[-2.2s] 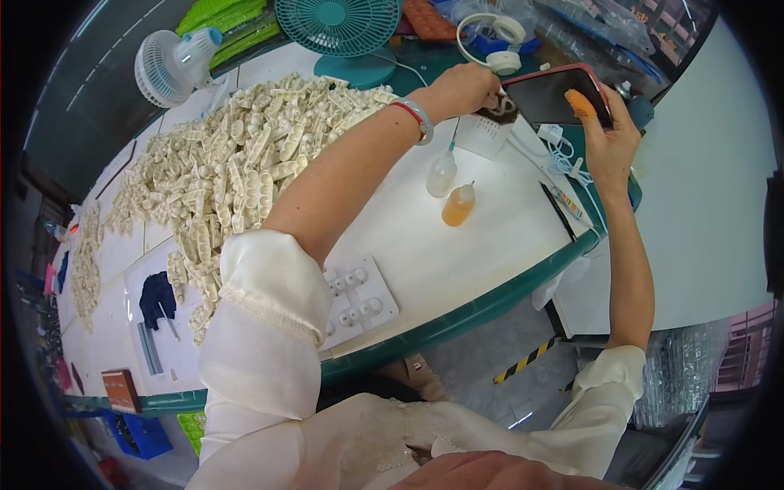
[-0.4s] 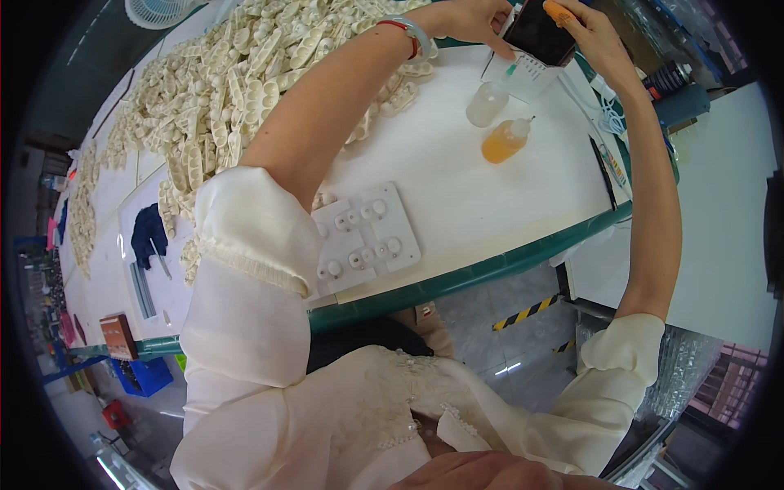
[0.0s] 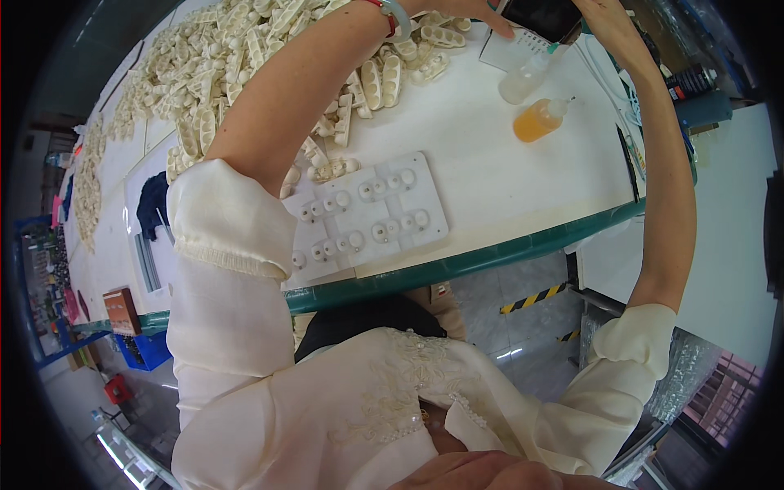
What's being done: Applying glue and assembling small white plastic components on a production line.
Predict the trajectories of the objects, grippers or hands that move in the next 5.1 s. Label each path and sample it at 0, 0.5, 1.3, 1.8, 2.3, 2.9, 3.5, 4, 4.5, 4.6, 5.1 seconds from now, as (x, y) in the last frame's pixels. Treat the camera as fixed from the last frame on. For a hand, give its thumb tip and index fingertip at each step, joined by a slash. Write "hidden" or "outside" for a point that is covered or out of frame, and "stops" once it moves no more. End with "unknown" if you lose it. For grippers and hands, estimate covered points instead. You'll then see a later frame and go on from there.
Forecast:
red-cased smartphone: (541, 16) (519, 4) (529, 0) stops
white oval plastic component: hidden hidden (205, 239) (218, 228) (215, 232) (262, 271) hidden hidden (255, 274) stops
white oval plastic component: hidden hidden hidden (200, 220) (181, 208) (226, 246) stops
white oval plastic component: hidden hidden (231, 195) (231, 195) (231, 195) (231, 195) (260, 255) (287, 262) stops
white oval plastic component: hidden hidden hidden hidden (224, 219) (224, 219) (330, 192) (339, 199) stops
white oval plastic component: hidden hidden hidden hidden hidden hidden (275, 186) (317, 167) (412, 168) (413, 175) (426, 167)
white oval plastic component: hidden hidden hidden hidden hidden hidden (226, 211) (226, 211) (244, 203) (243, 204) (277, 219)
left hand: (506, 33)/(515, 2) (458, 17)/outside (201, 252)/(188, 235) (218, 243)/(201, 227) (208, 254)/(197, 241) (248, 290)/(236, 272) (233, 282)/(214, 261) (258, 258)/(243, 233) (240, 214)/(238, 194) (239, 216)/(235, 196) (363, 264)/(355, 244)
right hand: outside outside (283, 192)/(278, 156) (231, 212)/(206, 201) (212, 205)/(198, 189) (259, 238)/(246, 215) (318, 218)/(299, 206) (291, 198)/(275, 185) (345, 185)/(322, 181) (346, 191)/(326, 185) (321, 130)/(304, 114)

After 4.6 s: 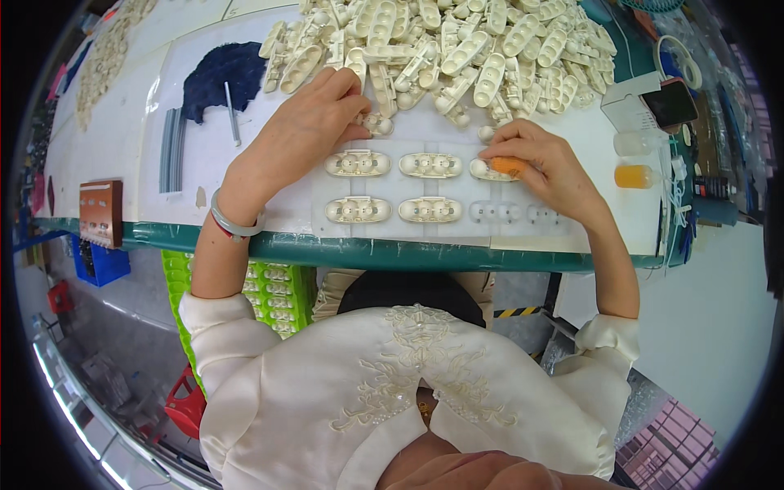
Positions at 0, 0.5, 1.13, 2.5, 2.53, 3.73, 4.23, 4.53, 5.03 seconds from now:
clear glue bottle with green nozzle: (635, 143) (635, 143) (635, 143) (635, 143) (635, 143) (635, 143) (651, 141) (643, 151) (643, 203)
white oval plastic component: (375, 122) (428, 159) (497, 213) stops
white oval plastic component: hidden hidden hidden (553, 176) (553, 176) (543, 215) (550, 214) stops
white oval plastic component: hidden hidden hidden (515, 147) (517, 149) hidden (554, 178) stops
left hand: (358, 135)/(369, 110) (496, 238)/(504, 218) (300, 75)/(277, 44) (514, 141)/(515, 140) (519, 146)/(519, 146) (621, 145)/(621, 119) (637, 160)/(626, 130) (645, 156)/(625, 123) (373, 187)/(356, 75)
right hand: (505, 166)/(490, 151) (523, 104)/(518, 81) (438, 93)/(408, 68) (553, 200)/(562, 174) (553, 200)/(563, 171) (539, 232)/(541, 211) (545, 230)/(553, 199) (625, 196)/(646, 168) (673, 227)/(634, 176)

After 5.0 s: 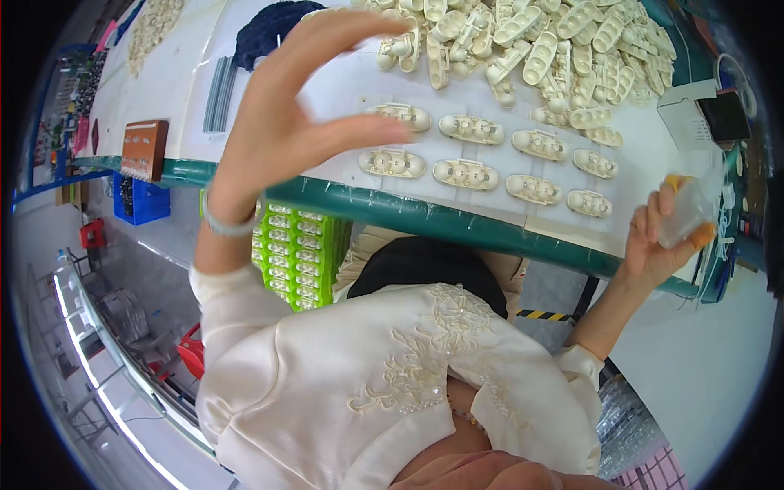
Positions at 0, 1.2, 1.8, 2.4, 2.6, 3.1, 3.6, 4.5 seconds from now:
clear glue bottle with green nozzle: (686, 211) (677, 243) (682, 232) (603, 193) (537, 186) (523, 182) (513, 174) (546, 183)
left hand: (394, 132)/(388, 26) (574, 167)/(579, 145) (575, 174)/(580, 137) outside (305, 10)/(302, 5) (323, 27)/(312, 17) (327, 33)/(317, 25) (332, 40)/(325, 31)
right hand: (714, 246)/(680, 180) (687, 271)/(675, 224) (694, 265)/(687, 222) (573, 208)/(599, 155) (495, 170)/(546, 134) (475, 172)/(524, 151) (458, 176)/(528, 137) (490, 166)/(544, 146)

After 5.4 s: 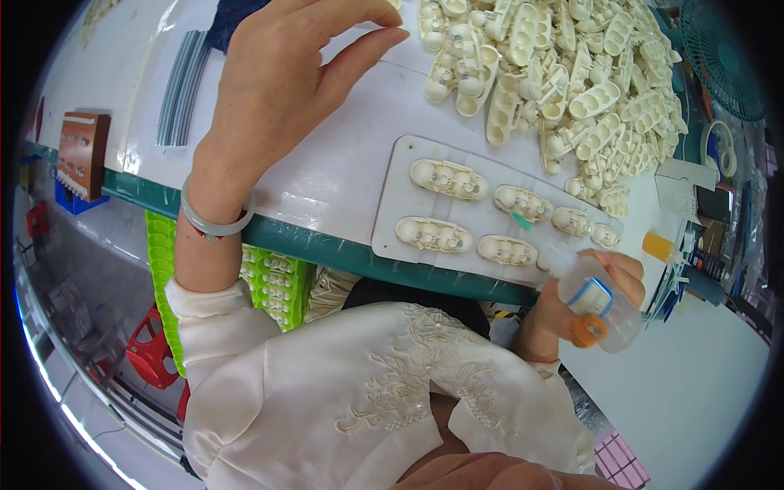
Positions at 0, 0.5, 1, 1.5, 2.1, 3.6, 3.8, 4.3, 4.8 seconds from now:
clear glue bottle with green nozzle: (599, 304) (601, 303) (605, 308) (626, 318) (625, 317) (632, 320) (632, 318) (585, 337) (533, 329)
left hand: (389, 39)/(390, 18) (373, 38)/(373, 22) (368, 36)/(369, 13) (351, 31)/(356, 14) (337, 26)/(340, 12) (309, 21)/(310, 12) (310, 20)/(311, 12) (355, 17)/(352, 2) (358, 2)/outside
right hand: (574, 280)/(594, 265) (566, 268)/(606, 270) (580, 279)/(607, 278) (627, 307)/(633, 287) (626, 305)/(627, 286) (631, 331)/(638, 301) (631, 325)/(636, 296) (565, 378)/(595, 318) (508, 323)/(540, 299)

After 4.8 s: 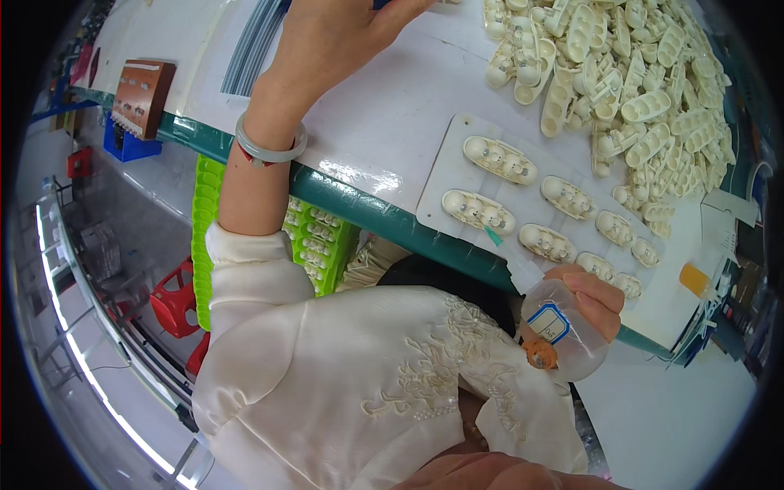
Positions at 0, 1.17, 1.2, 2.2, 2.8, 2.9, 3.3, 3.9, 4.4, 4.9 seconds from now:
clear glue bottle with green nozzle: (564, 328) (617, 348) (617, 348) (641, 346) (654, 350) (654, 352) (659, 352) (665, 365) stops
left hand: outside outside outside outside outside outside outside (535, 283)/(578, 240) (560, 277)/(593, 253) (563, 272)/(594, 252)
right hand: (540, 318)/(575, 297) (588, 304)/(613, 327) (582, 303)/(611, 326) (597, 324)/(629, 328) (611, 341)/(640, 329) (611, 350)/(639, 331) (619, 361)/(642, 331) (635, 381)/(651, 342) (643, 363)/(655, 335) (644, 363)/(653, 333)

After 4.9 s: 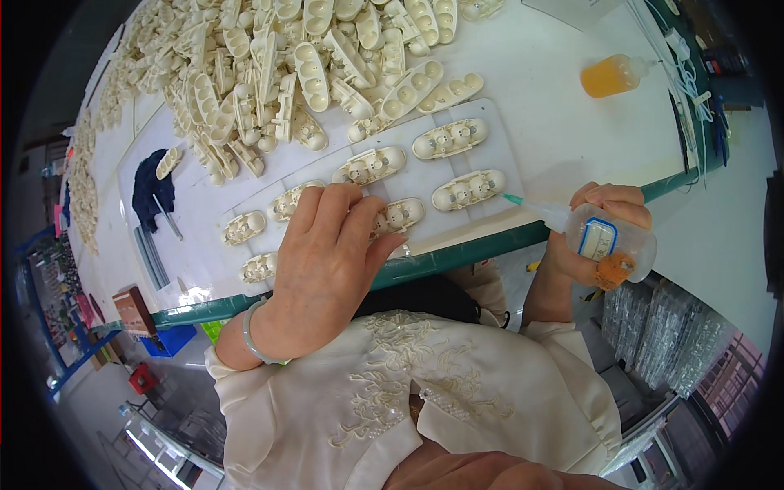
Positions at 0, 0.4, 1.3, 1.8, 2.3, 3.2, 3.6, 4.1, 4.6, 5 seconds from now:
clear glue bottle with green nozzle: (610, 243) (685, 248) (650, 82) (637, 99) stops
thin silver metal rod: (168, 217) (168, 217) (168, 217) (176, 188) (322, 336) (432, 86) (445, 101) (444, 103) (416, 108) (428, 108)
left hand: (385, 244)/(381, 206) (384, 242)/(376, 205) (364, 246)/(338, 201) (183, 195)/(159, 187) (336, 340)/(323, 329) (456, 114)/(456, 96) (462, 116)/(452, 100) (462, 119)/(463, 98) (439, 125)/(428, 114) (435, 136)/(426, 124)
right hand: (597, 252)/(604, 193) (671, 328)/(705, 240) (630, 102)/(651, 74) (654, 171)/(674, 132) (393, 316)/(350, 308) (499, 133)/(480, 120) (492, 126)/(482, 123) (473, 116)/(475, 114) stops

